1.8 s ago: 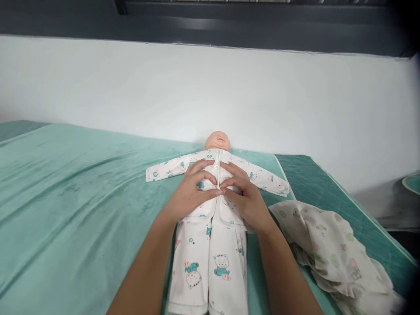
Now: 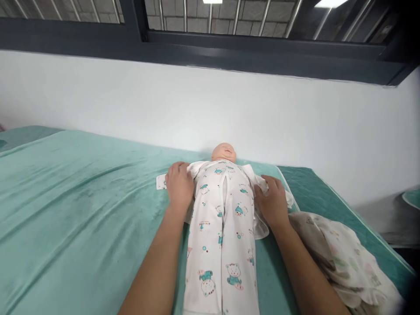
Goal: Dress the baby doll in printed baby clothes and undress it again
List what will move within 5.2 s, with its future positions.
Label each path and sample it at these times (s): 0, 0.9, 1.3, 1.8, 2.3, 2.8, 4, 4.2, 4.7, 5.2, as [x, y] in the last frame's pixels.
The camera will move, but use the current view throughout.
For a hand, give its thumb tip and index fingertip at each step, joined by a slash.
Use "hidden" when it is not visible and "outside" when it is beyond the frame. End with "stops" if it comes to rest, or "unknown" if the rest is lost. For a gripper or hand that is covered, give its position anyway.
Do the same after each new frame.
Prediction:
baby doll with white cloth body: [224, 166] [224, 166] [224, 166] [221, 159] [226, 174] [222, 163] [219, 165] [216, 163] [214, 165] [206, 160]
white printed baby shirt: [253, 186] [250, 187] [187, 199] [191, 200] [196, 204] [187, 206] [251, 202] [248, 199] stops
left hand: [188, 174]/[191, 167] [186, 167]/[189, 166] [186, 168]/[187, 166] [183, 168]/[187, 164] [180, 172]/[184, 160] [184, 172]/[188, 168] [253, 179]/[253, 176] [246, 177]/[248, 174] [251, 182]/[252, 176] [241, 164]/[244, 161]
right hand: [257, 185]/[259, 177] [251, 168]/[249, 162] [195, 172]/[193, 169] [195, 175]/[188, 170] [201, 167]/[195, 163] [237, 161]/[235, 155] [262, 175]/[257, 176] [266, 176]/[261, 177] [264, 177]/[261, 178] [274, 176]/[273, 176]

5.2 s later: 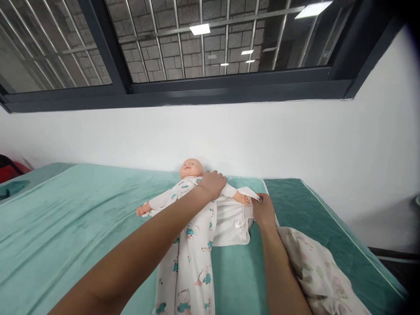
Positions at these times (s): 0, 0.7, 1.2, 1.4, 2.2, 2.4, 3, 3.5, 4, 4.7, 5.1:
baby doll with white cloth body: [189, 184] [196, 189] [201, 196] stops
white printed baby shirt: [232, 221] [233, 225] [226, 240] stops
white printed baby pants: [189, 254] [189, 254] [191, 246] [192, 246] [187, 270] [188, 274] [189, 283] [188, 282] [189, 275] [191, 272] [191, 276]
left hand: [217, 188]/[221, 184] [225, 197]/[227, 193] [192, 192]/[193, 187] [191, 192]/[192, 191] [190, 198]/[190, 203] [191, 197]/[190, 206] [177, 224]/[178, 234] [173, 216]/[174, 222] [176, 214]/[180, 208] [179, 218]/[179, 217] [172, 218]/[168, 232]
right hand: [252, 196]/[253, 195] [263, 201]/[268, 189] [202, 205]/[204, 191] [198, 209]/[202, 192] [202, 213]/[201, 215] [200, 214]/[203, 217] [196, 218]/[205, 225] [203, 223]/[208, 231] [205, 227]/[210, 215] [204, 225]/[207, 217] [205, 227]/[208, 224]

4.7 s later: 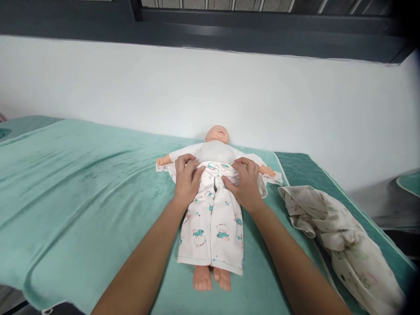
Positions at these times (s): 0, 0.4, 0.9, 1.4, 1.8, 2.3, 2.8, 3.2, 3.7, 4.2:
white printed baby pants: [213, 214] [212, 217] [212, 222] [213, 220] [214, 218] [213, 217] [214, 217] [214, 218] [214, 222] [214, 224]
left hand: [203, 167]/[201, 167] [196, 165]/[192, 179] [197, 166]/[191, 182] [199, 168]/[196, 181] [198, 167]/[196, 181] [199, 166]/[197, 180] [198, 166]/[197, 177] [201, 168]/[203, 175] [204, 172]/[197, 187] [200, 171]/[191, 187]
right hand: [225, 177]/[229, 169] [225, 179]/[230, 176] [228, 181]/[232, 182] [229, 180]/[234, 179] [232, 175]/[232, 165] [234, 169]/[233, 162] [234, 167]/[233, 158] [230, 177]/[232, 165] [221, 184]/[229, 181] [231, 181]/[239, 191]

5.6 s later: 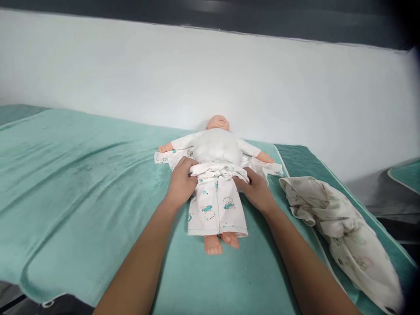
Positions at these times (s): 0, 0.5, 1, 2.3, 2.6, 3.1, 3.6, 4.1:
white printed baby pants: [217, 197] [217, 205] [214, 212] hidden hidden hidden hidden [185, 232]
left hand: [190, 179]/[198, 172] [192, 214]/[196, 196] [200, 250]/[194, 202] unknown
right hand: [234, 177]/[238, 181] [235, 206]/[239, 209] [221, 286]/[234, 207] unknown

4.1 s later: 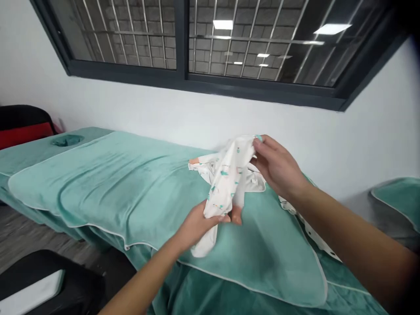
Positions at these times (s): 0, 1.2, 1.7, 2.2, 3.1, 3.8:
baby doll with white cloth body: [213, 162] [225, 164] [173, 155] [166, 155] [169, 157] [169, 157]
white printed baby shirt: [253, 180] [253, 180] [253, 180] [253, 180] [231, 195] [211, 206]
white printed baby pants: [225, 186] [198, 199] [198, 199] [198, 199] [232, 209] [213, 220]
left hand: [225, 214]/[222, 198] [220, 157]/[222, 163] [166, 151]/[169, 158] [157, 155]/[154, 158] [221, 192]/[226, 186] [213, 228]/[198, 194]
right hand: [254, 143]/[251, 153] [229, 147]/[231, 148] [182, 141]/[186, 141] [204, 151]/[208, 157] [232, 190]/[228, 195] [211, 206]/[205, 195]

